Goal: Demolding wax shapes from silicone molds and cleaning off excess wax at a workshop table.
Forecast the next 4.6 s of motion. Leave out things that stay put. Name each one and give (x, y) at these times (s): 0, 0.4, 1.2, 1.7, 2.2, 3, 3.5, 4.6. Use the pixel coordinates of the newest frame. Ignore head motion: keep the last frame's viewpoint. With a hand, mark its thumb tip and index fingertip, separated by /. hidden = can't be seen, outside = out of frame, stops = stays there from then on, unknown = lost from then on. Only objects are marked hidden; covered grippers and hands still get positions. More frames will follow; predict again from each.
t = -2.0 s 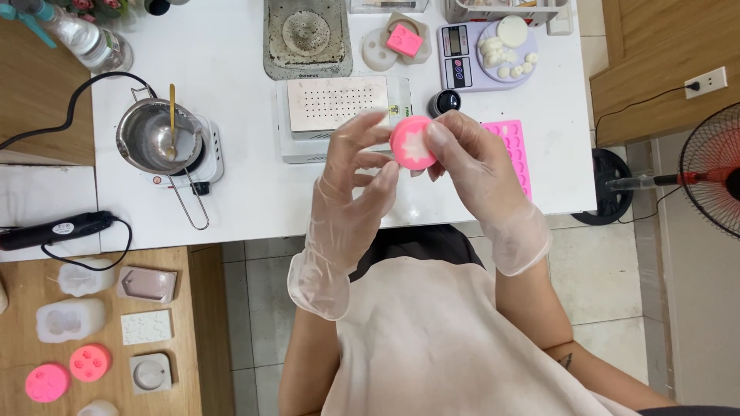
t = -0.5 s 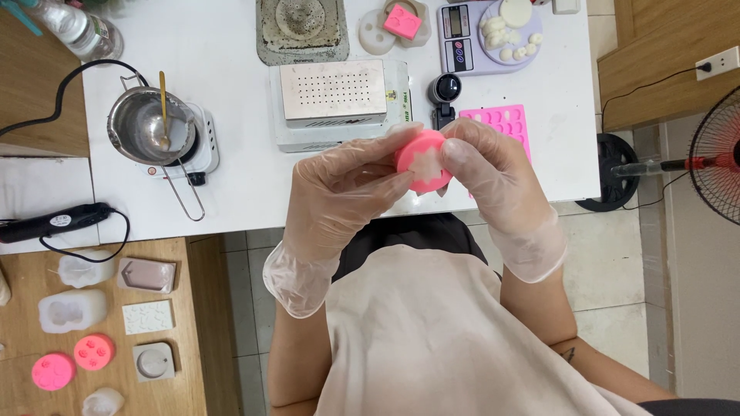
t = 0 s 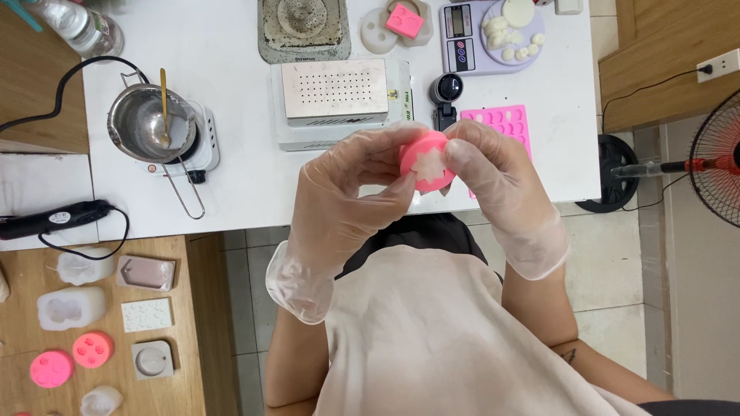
small round pink silicone mold: (428, 162) (418, 172) (413, 174) (414, 174) (414, 169) (415, 158) (411, 159) (407, 163)
white flower-shaped wax piece: (429, 165) (418, 177) (413, 179) (415, 178) (414, 175) (416, 161) (413, 163) (405, 166)
left hand: (421, 189)/(417, 138) (406, 204)/(410, 148) (408, 203)/(411, 147) (416, 203)/(416, 148) (415, 198)/(414, 146) (414, 176)/(418, 140) (406, 177)/(411, 136) (386, 168)/(388, 134)
right hand: (449, 149)/(437, 165) (440, 168)/(431, 177) (446, 178)/(424, 132) (439, 187)/(424, 150) (436, 178)/(423, 149) (429, 160)/(422, 141) (426, 163)/(418, 150) (432, 163)/(413, 144)

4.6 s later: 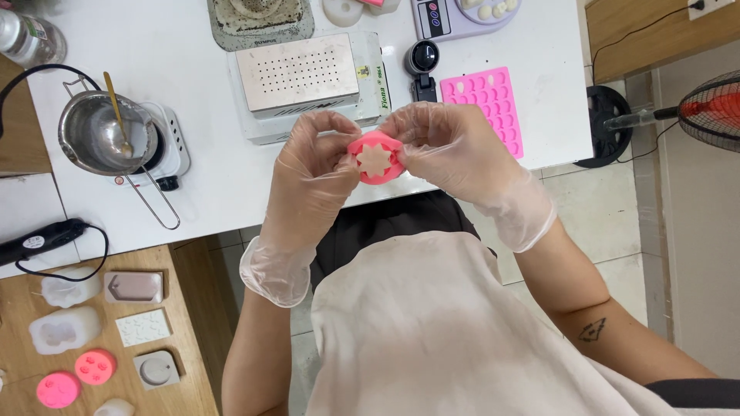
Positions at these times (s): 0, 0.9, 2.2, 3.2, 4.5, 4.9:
small round pink silicone mold: (376, 157) (377, 156) (388, 86) (408, 103) (323, 138) (223, 141)
white flower-shaped wax piece: (375, 161) (372, 156) (388, 88) (408, 106) hidden hidden
left hand: (354, 165)/(353, 128) (359, 157)/(351, 134) (378, 85)/(374, 68) (386, 90)/(394, 102) (327, 149)/(296, 125) (197, 157)/(190, 132)
right hand: (403, 155)/(381, 136) (404, 152)/(381, 134) (426, 69)/(400, 68) (425, 87)/(422, 91) (335, 150)/(339, 135) (235, 140)/(244, 129)

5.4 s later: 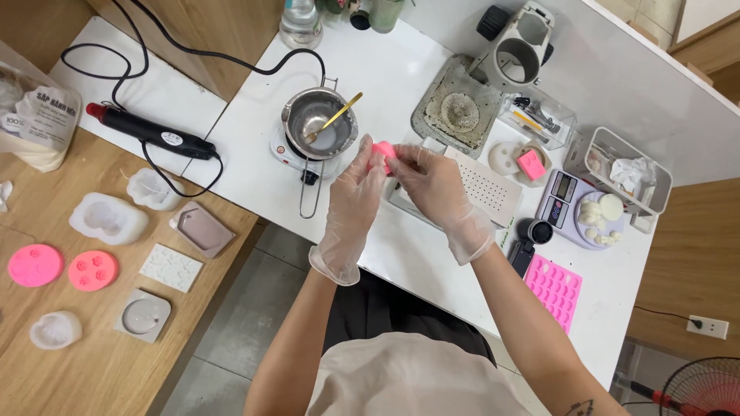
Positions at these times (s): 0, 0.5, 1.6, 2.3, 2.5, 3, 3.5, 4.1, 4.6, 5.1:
small round pink silicone mold: (383, 157) (351, 129) (362, 107) (353, 114) (351, 115) (352, 119) (350, 117) (338, 110) (339, 114) (337, 119)
left hand: (381, 162)/(370, 137) (346, 145)/(334, 119) (298, 100)/(323, 96) (352, 113)/(343, 96) (352, 122)/(339, 97) (351, 128)/(341, 101) (336, 113)/(338, 101) (333, 101)/(331, 105) (332, 103)/(331, 109) (335, 107)/(336, 114)
right hand: (389, 165)/(391, 156) (346, 144)/(357, 135) (364, 109)/(370, 106) (361, 117)/(364, 111) (356, 120)/(360, 109) (357, 124)/(357, 112) (360, 120)/(359, 111) (348, 114)/(348, 99) (340, 121)/(346, 108) (332, 129)/(344, 116)

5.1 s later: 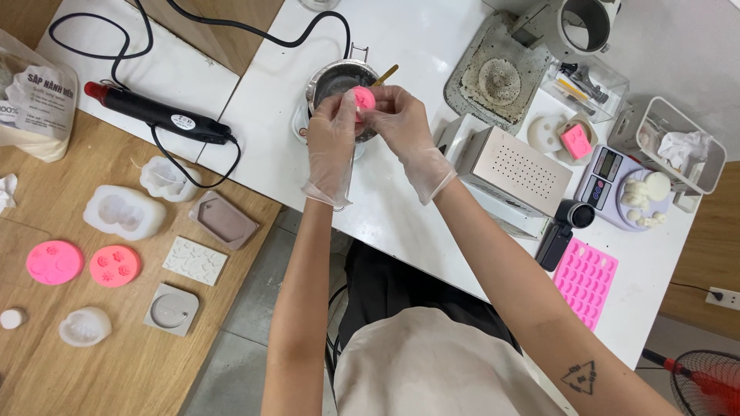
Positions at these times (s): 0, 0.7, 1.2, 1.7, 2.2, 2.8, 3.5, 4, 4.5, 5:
small round pink silicone mold: (361, 103) (389, 112) (430, 157) (471, 220) (457, 208) (384, 149) (356, 108) (327, 106) (376, 137) (378, 144)
left hand: (361, 90)/(359, 96) (395, 104)/(386, 99) (423, 145)/(426, 159) (452, 187)/(453, 221) (448, 179)/(449, 205) (379, 120)/(388, 150) (342, 85)/(351, 111) (316, 88)/(322, 114) (376, 118)/(385, 138) (379, 131)/(385, 142)
right hand: (355, 114)/(367, 97) (396, 105)/(394, 88) (433, 163)/(437, 131) (487, 216)/(484, 191) (466, 217)/(470, 213) (388, 156)/(394, 141) (382, 104)/(384, 92) (372, 117)/(371, 103) (390, 138)/(396, 121) (388, 152)/(392, 132)

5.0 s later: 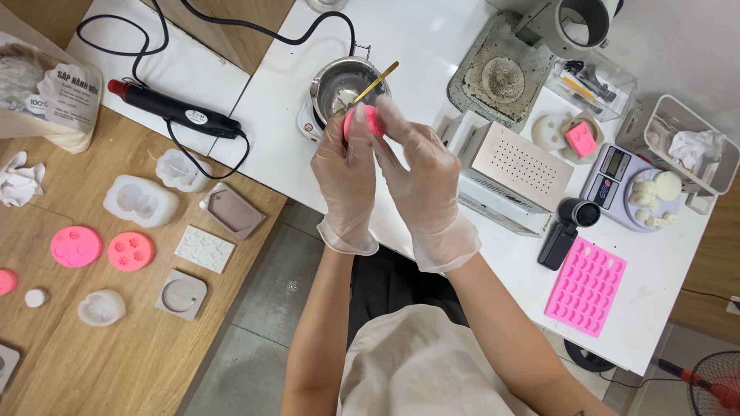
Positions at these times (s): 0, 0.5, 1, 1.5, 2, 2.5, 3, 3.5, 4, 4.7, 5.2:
small round pink silicone mold: (363, 124) (356, 119) (350, 107) (336, 99) (341, 106) (354, 116) (354, 119) (331, 106) (342, 97) (347, 101) (354, 103)
left hand: (363, 110)/(371, 122) (356, 105)/(366, 117) (355, 90)/(355, 101) (334, 89)/(337, 108) (331, 92)/(345, 106) (354, 95)/(359, 119) (346, 99)/(351, 122) (329, 88)/(333, 114) (358, 99)/(349, 98) (347, 113)/(350, 102) (350, 112)/(356, 101)
right hand: (374, 132)/(375, 111) (366, 128)/(377, 97) (368, 104)/(368, 90) (354, 97)/(348, 80) (351, 105)/(346, 87) (364, 115)/(359, 94) (362, 109)/(360, 96) (378, 102)/(372, 81) (354, 97)/(349, 86) (359, 100)/(368, 50) (371, 102)/(375, 59)

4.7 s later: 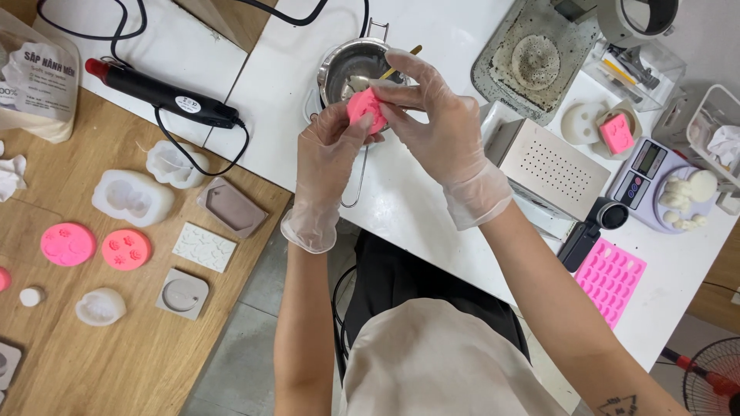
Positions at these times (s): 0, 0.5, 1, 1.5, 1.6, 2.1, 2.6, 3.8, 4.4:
small round pink silicone mold: (367, 111) (374, 113) (376, 119) (375, 123) (376, 123) (382, 129) (390, 135) (407, 135) (403, 140)
left hand: (366, 123)/(369, 109) (370, 123)/(375, 108) (368, 113)/(383, 111) (364, 108)/(383, 121) (362, 103)/(384, 121) (375, 107)/(384, 133) (383, 113)/(394, 135) (399, 114)/(408, 135) (407, 120)/(408, 137)
right hand: (381, 109)/(395, 56) (394, 114)/(402, 66) (391, 121)/(403, 82) (391, 129)/(399, 88) (390, 124)/(396, 91) (391, 131)/(390, 117) (408, 146)/(405, 133) (421, 140)/(419, 130) (418, 149)/(417, 132)

